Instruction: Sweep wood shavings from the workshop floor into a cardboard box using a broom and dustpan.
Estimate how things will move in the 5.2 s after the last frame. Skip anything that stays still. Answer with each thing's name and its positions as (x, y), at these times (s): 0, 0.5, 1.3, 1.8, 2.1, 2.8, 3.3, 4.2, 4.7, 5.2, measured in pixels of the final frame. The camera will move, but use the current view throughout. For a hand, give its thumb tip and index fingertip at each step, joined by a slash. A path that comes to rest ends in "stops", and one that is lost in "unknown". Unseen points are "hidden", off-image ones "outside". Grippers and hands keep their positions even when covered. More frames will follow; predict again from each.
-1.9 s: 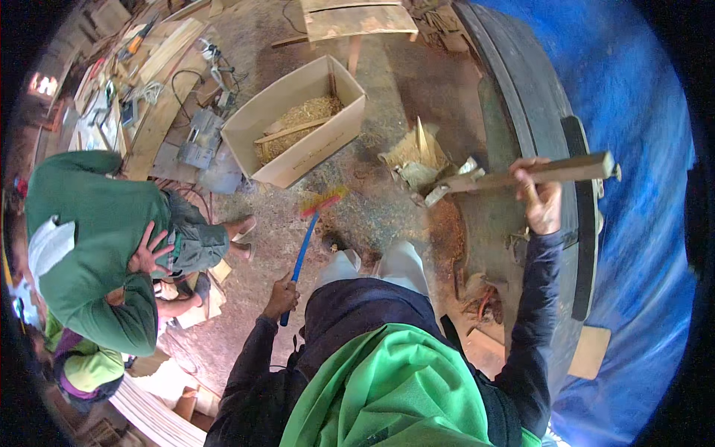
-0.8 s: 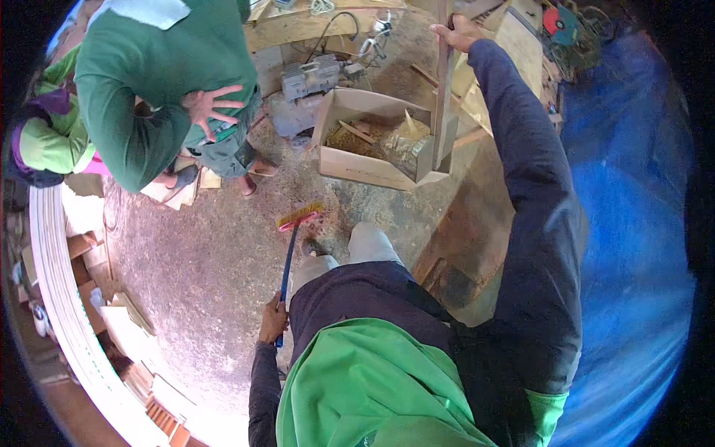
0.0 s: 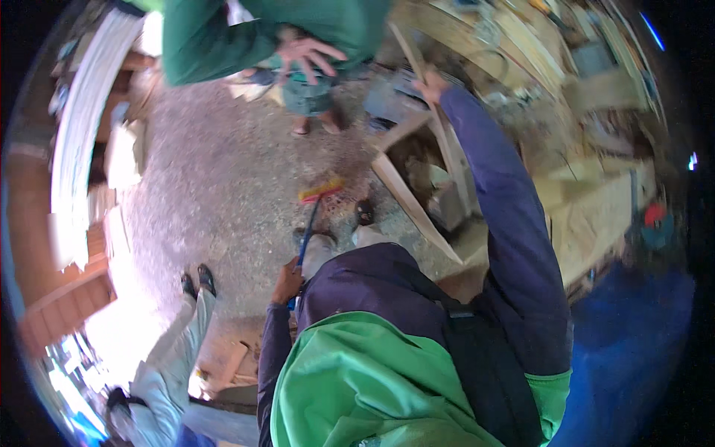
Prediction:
blue-handled broom with red and yellow head: (309, 226) (310, 240) (301, 235) (308, 236) (311, 235) (315, 241) (290, 273) (283, 307) (287, 295) (292, 298)
metal dustpan with long wooden handle: (454, 173) (433, 179) (451, 182) (457, 184) (473, 193) (485, 197) (497, 242) (446, 271) (436, 281) (426, 303)
left hand: (299, 269)/(299, 259) (314, 261)/(314, 260) (312, 258)/(311, 260) (314, 269)/(313, 268) (310, 263)/(312, 263) (308, 265)/(310, 268) (291, 307)/(292, 309) (296, 336)/(292, 337) (295, 322)/(296, 326) (299, 327)/(297, 329)
right hand: (416, 83)/(422, 78) (416, 160)/(428, 140) (427, 137)/(439, 115) (447, 140)/(452, 121) (474, 137)/(489, 123) (492, 137)/(505, 130) (541, 176)/(557, 170) (518, 260)/(535, 257) (516, 277)/(523, 272) (547, 313)/(551, 306)

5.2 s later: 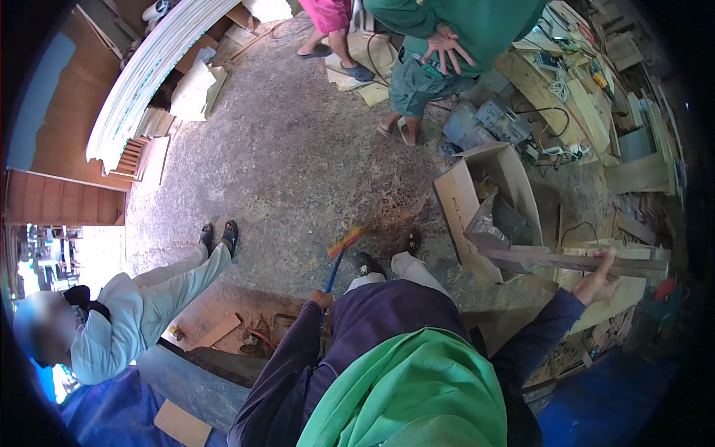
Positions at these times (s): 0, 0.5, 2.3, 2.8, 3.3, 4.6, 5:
blue-handled broom with red and yellow head: (334, 268) (340, 271) (305, 278) (275, 239) (280, 235) (283, 226) (282, 226)
metal dustpan with long wooden handle: (514, 253) (516, 251) (528, 243) (502, 245) (483, 253) (475, 248) (471, 244)
left hand: (330, 301)/(325, 303) (340, 291)/(336, 297) (321, 298)/(320, 301) (289, 271)/(288, 277) (283, 267)/(281, 270) (280, 251)/(279, 256) (279, 254)/(275, 255)
right hand: (612, 251)/(613, 252) (623, 233)/(623, 240) (634, 217)/(632, 223) (618, 238)/(617, 242) (590, 268)/(588, 271) (571, 283)/(572, 286) (569, 281)/(571, 283)

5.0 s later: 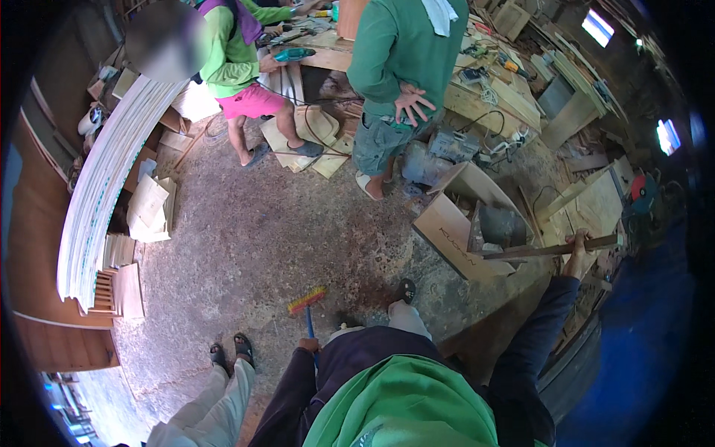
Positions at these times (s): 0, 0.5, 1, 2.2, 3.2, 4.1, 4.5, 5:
blue-handled broom with red and yellow head: (309, 320) (308, 316) (308, 316) (310, 319) (317, 320) (396, 335) (371, 350) (365, 394)
metal dustpan with long wooden handle: (508, 249) (511, 251) (507, 251) (516, 253) (520, 252) (535, 266) (482, 307) (407, 308)
left hand: (319, 346)/(315, 348) (313, 337)/(315, 342) (317, 345)/(315, 345) (310, 343)/(307, 343) (315, 337)/(316, 341) (403, 351)/(405, 353) (386, 356)/(393, 360) (381, 390)/(388, 391)
right hand: (582, 230)/(583, 231) (581, 242)/(582, 243) (578, 239)/(578, 241) (579, 243)/(581, 241) (579, 237)/(580, 237) (585, 217)/(585, 213) (572, 223)/(563, 218) (418, 261)/(419, 258)

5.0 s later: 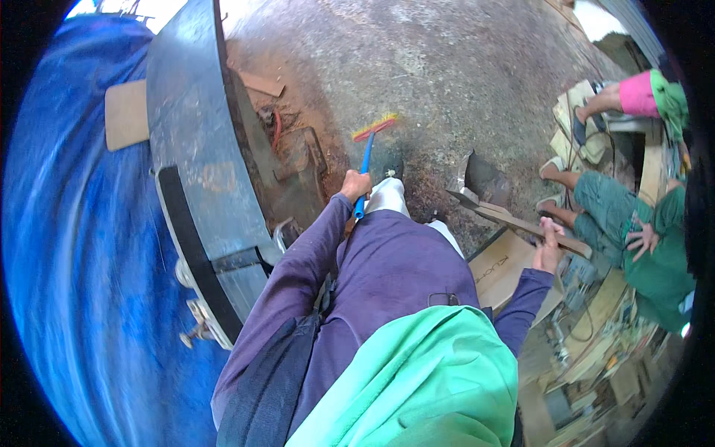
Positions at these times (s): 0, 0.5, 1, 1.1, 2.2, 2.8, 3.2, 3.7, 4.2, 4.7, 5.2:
blue-handled broom with red and yellow head: (366, 158) (358, 208) (354, 178) (349, 167) (353, 84) (368, 57) (359, 83) (373, 178) (410, 215) (426, 194) (437, 213)
metal dustpan with long wooden handle: (494, 208) (501, 226) (502, 188) (503, 174) (477, 44) (476, 39) (467, 38) (419, 43) (366, 64) (343, 92) (347, 120)
left hand: (370, 177)/(370, 185) (365, 226)/(367, 231) (362, 199)/(366, 204) (356, 188)/(360, 191) (360, 102)/(364, 108) (373, 76)/(371, 81) (372, 102)/(377, 106) (393, 187)/(399, 190) (431, 215)/(435, 213) (447, 187)/(453, 183) (454, 199)/(455, 195)
right hand: (551, 222)/(551, 224) (539, 220)/(541, 225) (547, 181)/(548, 184) (547, 165)/(548, 167) (507, 48)/(509, 52) (500, 36)/(504, 42) (498, 23)/(501, 28) (442, 6)/(446, 8) (372, 22)/(376, 21) (340, 58)/(339, 56) (330, 88)/(331, 85)

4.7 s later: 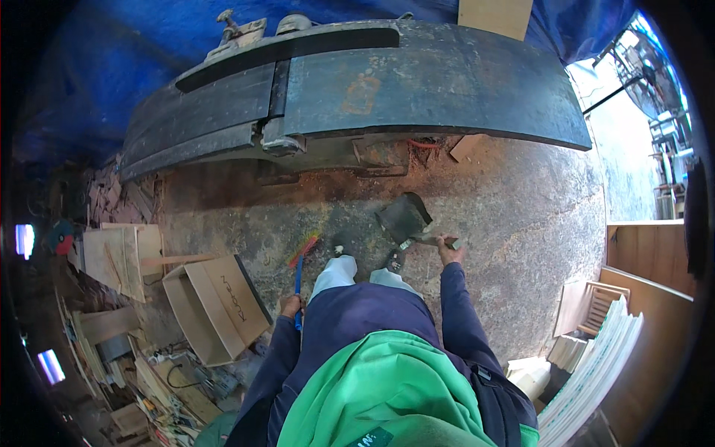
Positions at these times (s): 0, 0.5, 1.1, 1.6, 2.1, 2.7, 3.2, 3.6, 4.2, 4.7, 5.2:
blue-handled broom with red and yellow head: (298, 275) (285, 278) (261, 275) (219, 256) (155, 244) (124, 266) (122, 253) (126, 247) (140, 245) (136, 253) (142, 255)
metal dustpan with long wooden handle: (410, 231) (376, 231) (293, 225) (231, 220) (204, 216) (174, 223) (190, 222) (193, 212) (196, 211) (189, 209) (190, 212)
left hand: (299, 294)/(302, 299) (289, 296)/(291, 299) (262, 294)/(264, 296) (219, 276)/(220, 274) (158, 268)/(158, 266) (130, 282)/(127, 283) (128, 272)/(123, 274) (135, 262)/(129, 267) (157, 261)/(156, 267) (150, 283)/(149, 289) (223, 303)/(228, 305)
right hand: (443, 240)/(446, 240) (411, 227)/(413, 229) (320, 216)/(321, 216) (246, 207)/(248, 204) (212, 200)/(212, 197) (177, 201)/(176, 198) (175, 187)/(179, 185) (177, 192)/(182, 187) (179, 181)/(183, 183) (181, 183)/(183, 182) (176, 184)/(183, 185)

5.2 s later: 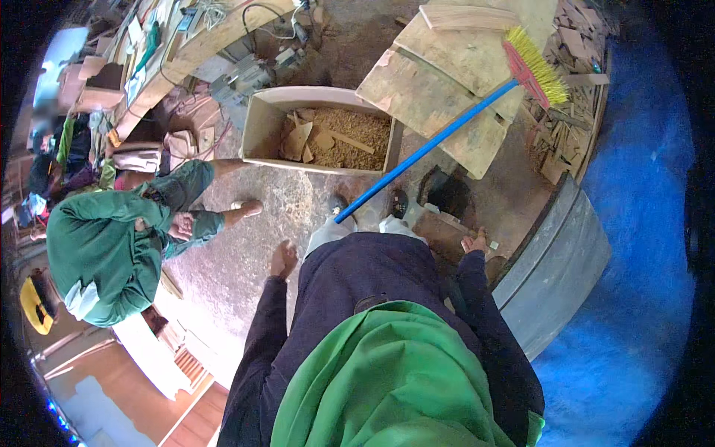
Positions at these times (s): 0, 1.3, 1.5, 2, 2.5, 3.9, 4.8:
blue-handled broom with red and yellow head: (441, 136) (441, 136) (441, 136) (441, 136) (441, 136) (419, 140) (402, 274)
metal dustpan with long wooden handle: (446, 212) (399, 232) (395, 233) (407, 235) (410, 234) (326, 318) (384, 294)
left hand: (292, 246)/(290, 243) (248, 213)/(249, 214) (262, 207)/(265, 206) (266, 201)/(269, 203) (334, 182)/(337, 173) (394, 145)/(386, 149) (359, 329)/(376, 329)
right hand: (486, 232)/(479, 231) (434, 276)/(434, 277) (426, 274)/(427, 278) (426, 272)/(427, 273) (420, 262)/(425, 264) (309, 333)/(308, 333) (375, 286)/(380, 286)

